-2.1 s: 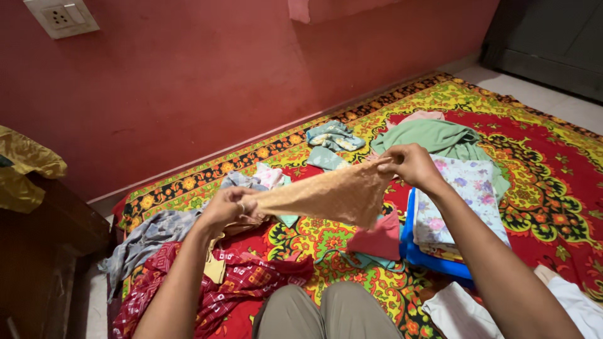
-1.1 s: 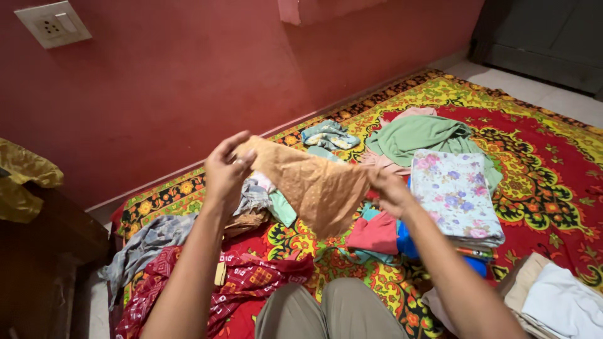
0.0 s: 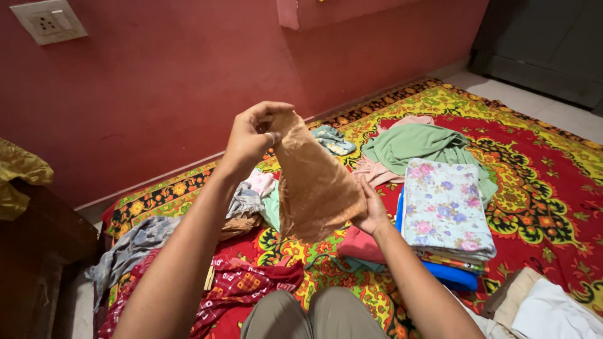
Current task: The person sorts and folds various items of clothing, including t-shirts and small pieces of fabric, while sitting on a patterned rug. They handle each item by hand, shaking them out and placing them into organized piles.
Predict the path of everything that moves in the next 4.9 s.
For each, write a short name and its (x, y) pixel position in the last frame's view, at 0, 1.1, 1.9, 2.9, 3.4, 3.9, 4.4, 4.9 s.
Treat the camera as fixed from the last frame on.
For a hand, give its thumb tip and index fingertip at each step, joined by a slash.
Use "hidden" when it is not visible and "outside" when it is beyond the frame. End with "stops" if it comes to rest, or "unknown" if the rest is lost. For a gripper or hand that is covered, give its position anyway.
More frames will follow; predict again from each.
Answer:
orange dotted cloth: (313, 184) (308, 177) (344, 205) (306, 192) (310, 193) (311, 208) (325, 210) (312, 203)
left hand: (274, 138)/(288, 111) (220, 165)/(213, 160) (302, 216)/(304, 188) (292, 179)/(301, 180) (293, 174)/(312, 173) (296, 183)/(306, 178) (306, 186)/(309, 168) (299, 166)/(305, 157)
right hand: (361, 179)/(344, 181) (361, 166)/(362, 160) (327, 166)/(323, 166) (309, 211)/(309, 205) (328, 194)/(339, 163) (327, 209)/(342, 173) (325, 209)/(323, 180) (297, 239)/(326, 180)

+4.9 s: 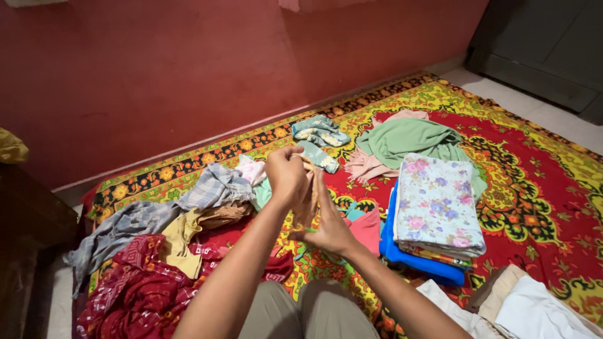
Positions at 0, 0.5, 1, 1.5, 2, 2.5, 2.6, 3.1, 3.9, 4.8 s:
orange dotted cloth: (306, 196) (303, 191) (316, 204) (328, 209) (301, 218) (335, 191) (347, 195) (360, 232) (350, 225) (364, 230)
mustard yellow cloth: (182, 243) (182, 243) (182, 243) (182, 243) (182, 243) (182, 243) (182, 243) (182, 243) (182, 243) (168, 213)
left hand: (293, 157)/(300, 148) (293, 140)/(289, 130) (312, 193)/(314, 181) (299, 218)/(314, 207) (280, 203)/(296, 194) (318, 205)/(320, 187) (323, 210)/(333, 203) (336, 269)/(333, 239) (254, 232)/(254, 227) (180, 235)/(178, 230)
right hand: (290, 232)/(321, 173) (328, 196)/(310, 164) (345, 202)/(317, 180) (337, 175)/(329, 172) (315, 262)/(297, 224) (341, 212)/(330, 186) (348, 217)/(335, 195) (355, 230)/(358, 227) (332, 232)/(343, 221) (280, 246)/(283, 235)

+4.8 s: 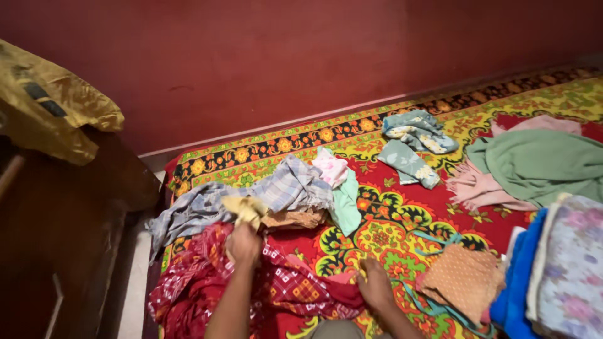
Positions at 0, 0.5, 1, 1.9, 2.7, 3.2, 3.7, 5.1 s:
mustard yellow cloth: (245, 213) (373, 230) (433, 246) (489, 320) (485, 333) (480, 236) (507, 314) outside
left hand: (252, 233)/(250, 227) (347, 205)/(356, 177) (354, 196)/(373, 174) (442, 211)/(461, 220) (379, 217)/(395, 225) (449, 226)/(452, 209) (471, 229)/(484, 224) outside
right hand: (357, 273)/(362, 261) (398, 240)/(398, 201) (495, 217)/(487, 191) (485, 277)/(482, 207) (590, 271)/(555, 248) (457, 264)/(450, 232) (529, 264)/(526, 236) outside

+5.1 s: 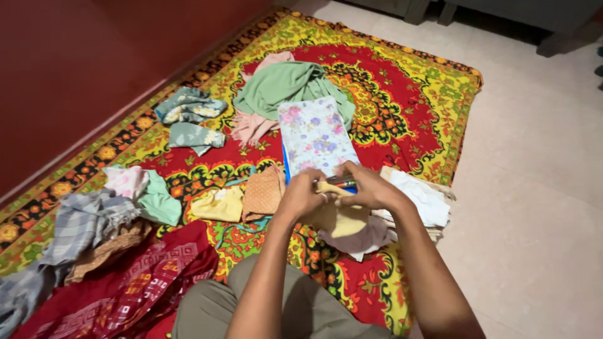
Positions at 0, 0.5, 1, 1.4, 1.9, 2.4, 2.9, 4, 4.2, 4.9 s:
mustard yellow cloth: (337, 213) (355, 191) (355, 227) (350, 204) (365, 212) (445, 173) (414, 199) stops
small light yellow garment: (219, 204) (219, 204) (219, 204) (219, 204) (219, 204) (219, 204) (219, 204) (204, 213) (183, 209) (196, 229)
left hand: (327, 197)/(322, 186) (317, 188)/(312, 182) (289, 204)/(288, 200) (306, 203)/(305, 202) (342, 211)/(342, 202) (325, 205)/(327, 202) (308, 203)/(310, 201) (173, 251)/(179, 244) (172, 243)/(180, 239) (161, 231)/(189, 216)
right hand: (342, 202)/(336, 171) (370, 207)/(360, 196) (343, 251)/(343, 225) (357, 201)/(359, 210) (395, 191)/(370, 193) (417, 182)/(423, 171) (381, 218)/(396, 196) (221, 211)/(218, 206) (198, 207)/(192, 200) (218, 216)/(216, 210)

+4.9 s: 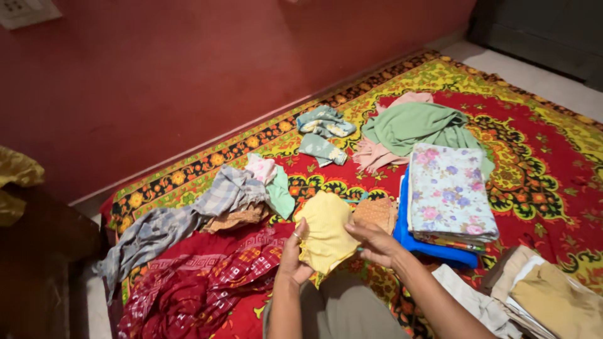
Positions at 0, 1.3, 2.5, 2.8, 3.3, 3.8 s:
small light yellow garment: (326, 232) (342, 230) (379, 217) (369, 214) (375, 222) (376, 214)
left hand: (301, 222)/(323, 218) (327, 225)/(324, 217) (330, 222)/(332, 219) (293, 223)/(295, 219) (292, 217)/(291, 214) (282, 190)/(282, 190)
right hand: (347, 228)/(343, 221) (362, 211)/(359, 209) (365, 231)/(367, 210) (357, 237)/(363, 212) (351, 237)/(365, 217) (340, 215)/(344, 204)

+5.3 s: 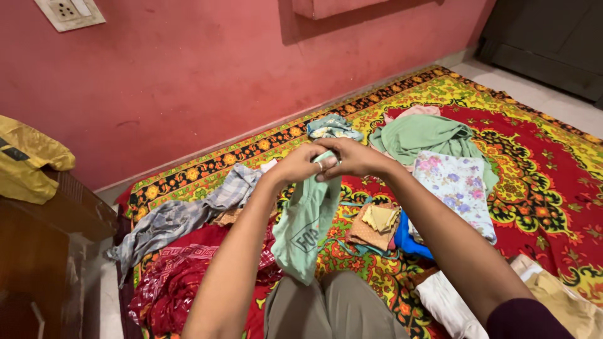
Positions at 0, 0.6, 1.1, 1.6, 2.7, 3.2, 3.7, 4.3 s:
mint green printed t-shirt: (306, 221) (319, 186) (333, 212) (320, 182) (339, 190) (345, 209) (342, 203) (365, 210)
left hand: (334, 165)/(327, 172) (292, 183)/(285, 181) (274, 179)/(278, 180) (268, 159)/(265, 154) (336, 147)/(341, 140) (317, 185)/(333, 170) (309, 173)/(314, 171) (313, 196)/(357, 197)
right hand: (321, 179)/(309, 149) (348, 136)/(350, 143) (374, 134)/(371, 141) (378, 141)/(374, 139) (340, 157)/(327, 148) (341, 182)/(345, 177) (357, 188)/(356, 184) (364, 139)/(356, 148)

